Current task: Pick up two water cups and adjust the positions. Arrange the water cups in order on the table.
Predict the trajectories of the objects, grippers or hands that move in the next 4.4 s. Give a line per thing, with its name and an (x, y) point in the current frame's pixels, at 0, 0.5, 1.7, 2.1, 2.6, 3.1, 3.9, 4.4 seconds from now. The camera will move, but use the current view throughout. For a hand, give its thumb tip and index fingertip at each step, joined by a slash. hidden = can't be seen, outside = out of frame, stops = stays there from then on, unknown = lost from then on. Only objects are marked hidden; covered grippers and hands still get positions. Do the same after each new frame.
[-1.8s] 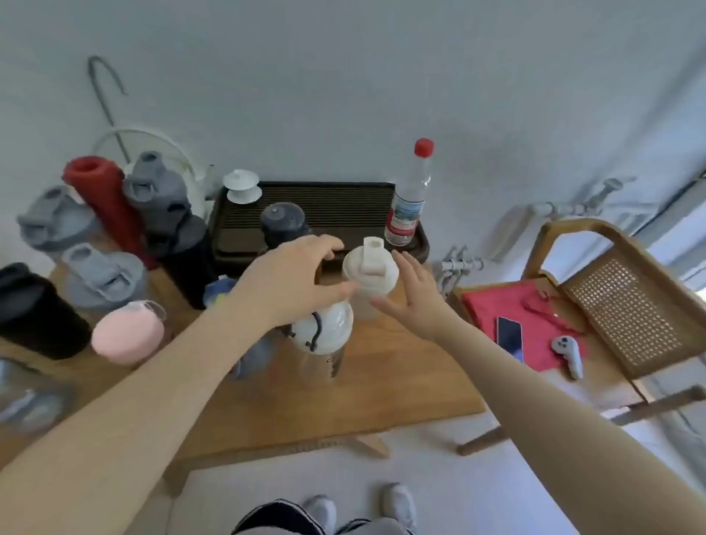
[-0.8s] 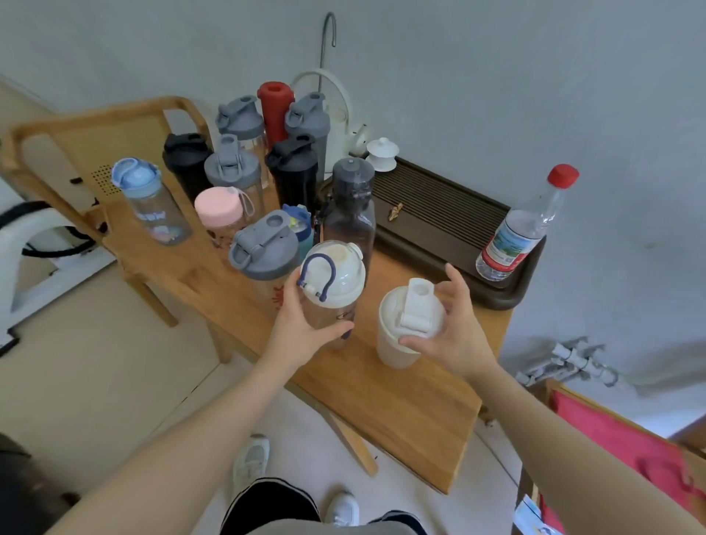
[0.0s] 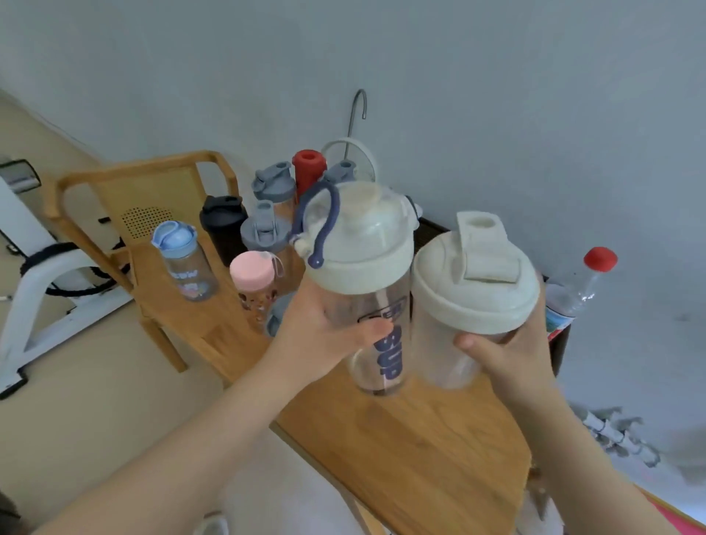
frosted shaker with white lid: (468, 300) (226, 109) (213, 203) (195, 291) (208, 286) (214, 286) (225, 287) (225, 287)
clear bottle with white lid and navy loop: (362, 281) (78, 55) (178, 194) (158, 185) (152, 185) (153, 186) (167, 173) (167, 173)
left hand: (393, 324)/(371, 261) (77, 37)/(92, 16) (172, 220)/(193, 188) (160, 209)/(172, 169) (157, 199)/(188, 165) (159, 187)/(189, 169) (200, 172)/(240, 140) (378, 277)/(411, 229)
right hand: (450, 319)/(480, 256) (163, 93)/(232, 48) (170, 178)/(217, 162) (159, 273)/(190, 259) (165, 270)/(206, 248) (162, 271)/(216, 239) (263, 201)/(295, 196) (360, 296)/(379, 285)

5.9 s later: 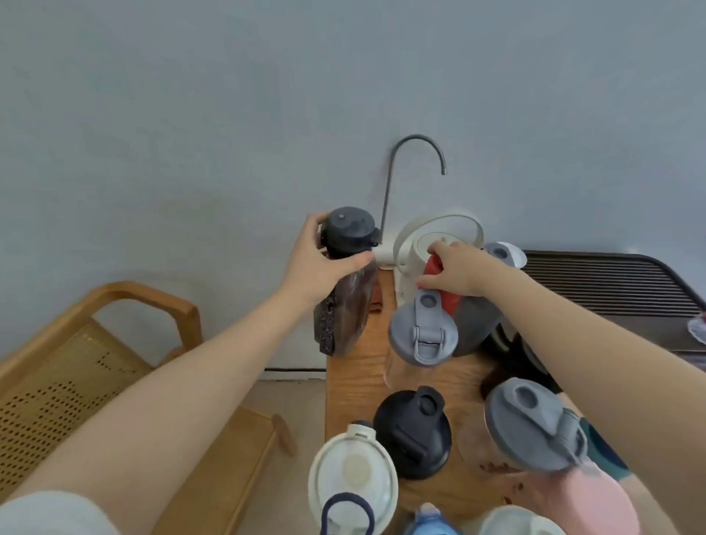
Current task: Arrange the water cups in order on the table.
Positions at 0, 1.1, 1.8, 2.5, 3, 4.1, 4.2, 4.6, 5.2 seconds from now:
red flask: (440, 282) (397, 290) (407, 289) stops
tall grey shaker: (483, 307) (483, 307) (483, 307) (467, 304) (460, 291) stops
clear shaker with grey lid: (419, 342) (419, 342) (419, 342) (440, 334) (446, 344) (460, 368) (460, 368) (461, 369) (486, 404)
clear shaker with grey lid and red lettering: (524, 428) (524, 428) (524, 428) (524, 428) (524, 428) (524, 428) (522, 429) (522, 399) (561, 409)
left hand: (373, 253)/(344, 216) (358, 309)/(347, 264) (353, 290)/(296, 231) (449, 366)/(447, 291) (468, 387)/(450, 317) (488, 404)/(466, 326) (488, 405)/(466, 325) (486, 405)/(468, 329) (526, 452)/(502, 354)
right hand: (414, 276)/(430, 263) (387, 288)/(391, 242) (469, 242)/(492, 218) (452, 304)/(472, 245) (454, 290)/(471, 242) (579, 424)/(532, 339) (549, 462)/(509, 366) (541, 446)/(521, 355) (583, 471)/(552, 367)

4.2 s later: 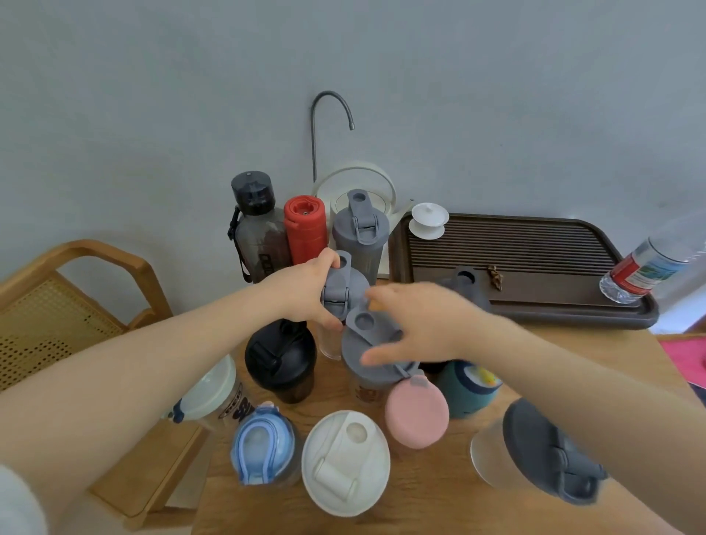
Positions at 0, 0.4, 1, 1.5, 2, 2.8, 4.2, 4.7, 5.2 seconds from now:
frosted shaker with white lid: (345, 462) (345, 462) (345, 462) (358, 470) (362, 483) (350, 481) stops
tall grey shaker: (360, 234) (360, 234) (360, 234) (360, 234) (360, 234) (360, 234) (355, 247) (347, 249) (353, 241)
clear shaker with grey lid: (341, 303) (342, 305) (352, 332) (344, 330) (344, 330) (352, 332) (365, 393) stops
clear shaker with grey lid and red lettering: (376, 351) (395, 331) (409, 333) (413, 346) (413, 346) (418, 378) (438, 412) stops
small bottle with pink lid: (416, 411) (416, 411) (416, 411) (411, 419) (448, 501) (460, 501) stops
left hand: (346, 329)/(342, 262) (345, 329)/(342, 265) (364, 365)/(357, 282) (370, 517)/(386, 417) outside/(389, 446) (369, 351)/(361, 271) (271, 247)/(275, 215) (264, 233)/(227, 184) (258, 236)/(222, 190)
right hand: (359, 363)/(365, 294) (388, 365)/(386, 288) (400, 376)/(395, 292) (429, 427)/(379, 388) outside/(416, 441) (417, 416)/(383, 330) (328, 240)/(354, 180) (326, 239)/(357, 185) (312, 243)/(331, 194)

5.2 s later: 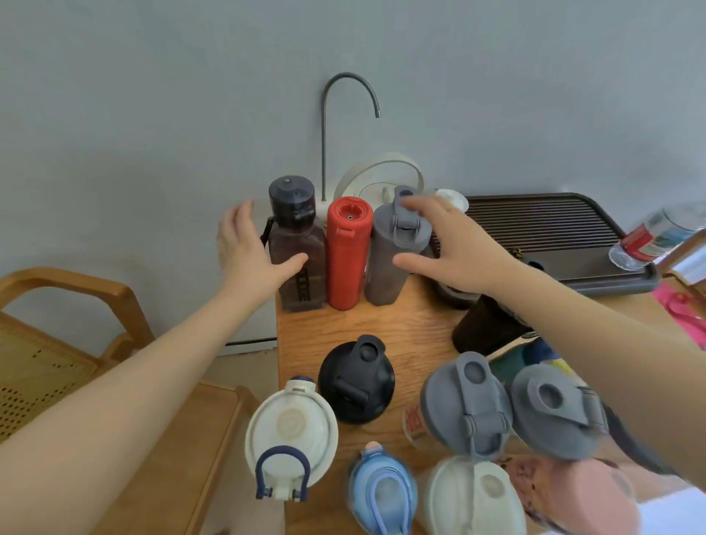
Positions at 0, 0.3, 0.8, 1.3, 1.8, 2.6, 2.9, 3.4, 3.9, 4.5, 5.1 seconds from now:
clear shaker with grey lid: (459, 407) (452, 411) (430, 324) (395, 317) (314, 314) (302, 302) stops
clear shaker with grey lid and red lettering: (553, 413) (553, 413) (553, 413) (553, 413) (553, 413) (553, 413) (546, 421) (467, 357) (424, 321) (362, 304) (360, 301)
short black shaker: (356, 379) (356, 379) (355, 381) (410, 407) (410, 407) (410, 407) (410, 407) (424, 407) (417, 409) stops
left hand: (302, 251)/(250, 201) (371, 261)/(378, 246) (380, 386)/(362, 313) (383, 363)/(365, 348) (336, 341)/(317, 260) (338, 275)/(309, 221) (444, 331)/(443, 282) (452, 428)/(414, 344) (453, 357)/(419, 295) (319, 309)/(274, 250) (323, 316)/(280, 263)
right hand: (390, 259)/(396, 199) (481, 466)/(422, 383) (442, 346)/(415, 284) (400, 339)/(376, 279) (316, 344)/(306, 245) (494, 374)/(469, 326) (584, 464)/(509, 365) (463, 396)/(459, 297) (445, 327)/(413, 270) (357, 324)/(366, 252) (364, 321)/(367, 254)

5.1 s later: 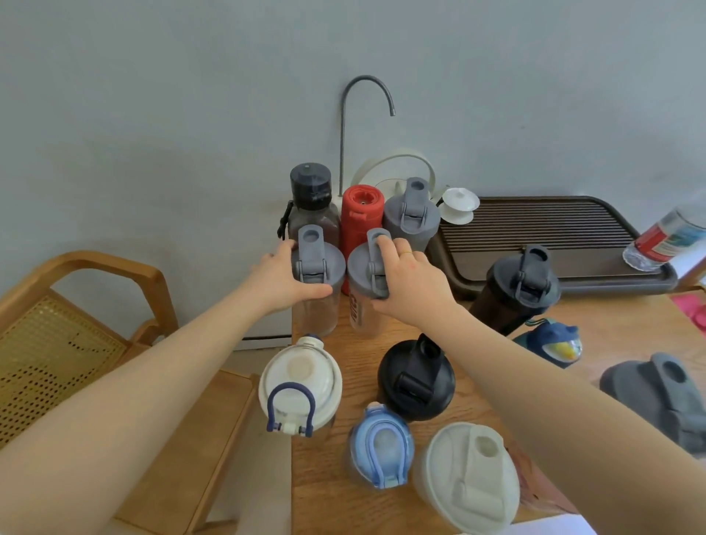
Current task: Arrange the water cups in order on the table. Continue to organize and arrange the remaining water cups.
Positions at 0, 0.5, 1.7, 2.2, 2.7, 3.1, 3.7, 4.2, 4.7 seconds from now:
clear bottle with white lid and navy loop: (301, 387) (301, 387) (301, 387) (301, 387) (301, 387) (301, 387) (301, 387) (296, 370) (257, 315)
clear shaker with grey lid and red lettering: (370, 280) (403, 303) (384, 272) (383, 271) (376, 273) stops
tall black shaker with dark grey lid: (515, 291) (508, 302) (434, 284) (431, 283) (436, 276) stops
left hand: (335, 289)/(298, 242) (441, 283)/(427, 231) (382, 283)/(389, 238) (394, 293)/(395, 239) (457, 418)/(432, 353) (478, 475)/(430, 394) (333, 417)/(257, 336) (326, 376)/(267, 321) (280, 317)/(210, 266)
right hand: (373, 298)/(378, 235) (495, 275)/(529, 224) (442, 307)/(444, 222) (444, 300)/(438, 236) (526, 407)/(495, 403) (558, 527)/(501, 438) (355, 487)/(356, 384) (351, 470)/(344, 374) (292, 287)/(305, 223)

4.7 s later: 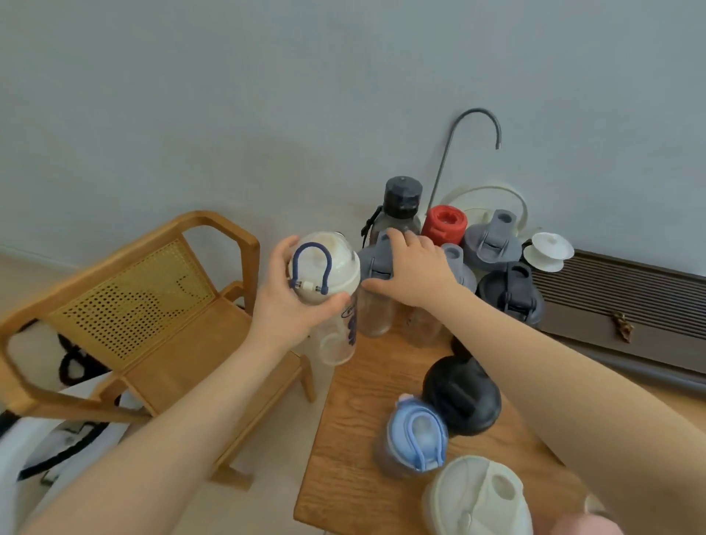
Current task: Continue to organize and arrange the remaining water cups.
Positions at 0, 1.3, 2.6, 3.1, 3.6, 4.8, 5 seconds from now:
clear bottle with white lid and navy loop: (328, 289) (384, 259) stops
clear shaker with grey lid: (378, 279) (381, 327) (371, 316) (371, 316) (371, 316) hidden hidden
short black shaker: (461, 394) (461, 394) (459, 386) (455, 421) (499, 439) (466, 431) (455, 420)
small clear bottle with blue lid: (413, 437) (413, 437) (407, 438) (395, 441) (389, 444) stops
wide clear shaker with dark grey lid: outside outside outside outside outside (499, 366) (516, 359)
left hand: (346, 295)/(304, 239) (383, 282)/(391, 232) (421, 446)/(454, 392) (394, 474)/(421, 418) (534, 455)/(533, 406) (491, 401)/(512, 269) (509, 400)/(517, 256)
right hand: (361, 278)/(387, 227) (359, 351)/(398, 270) (441, 422)/(475, 337) (454, 445)/(458, 362) (664, 490)/outside (463, 410)/(457, 359) (434, 443)/(436, 361)

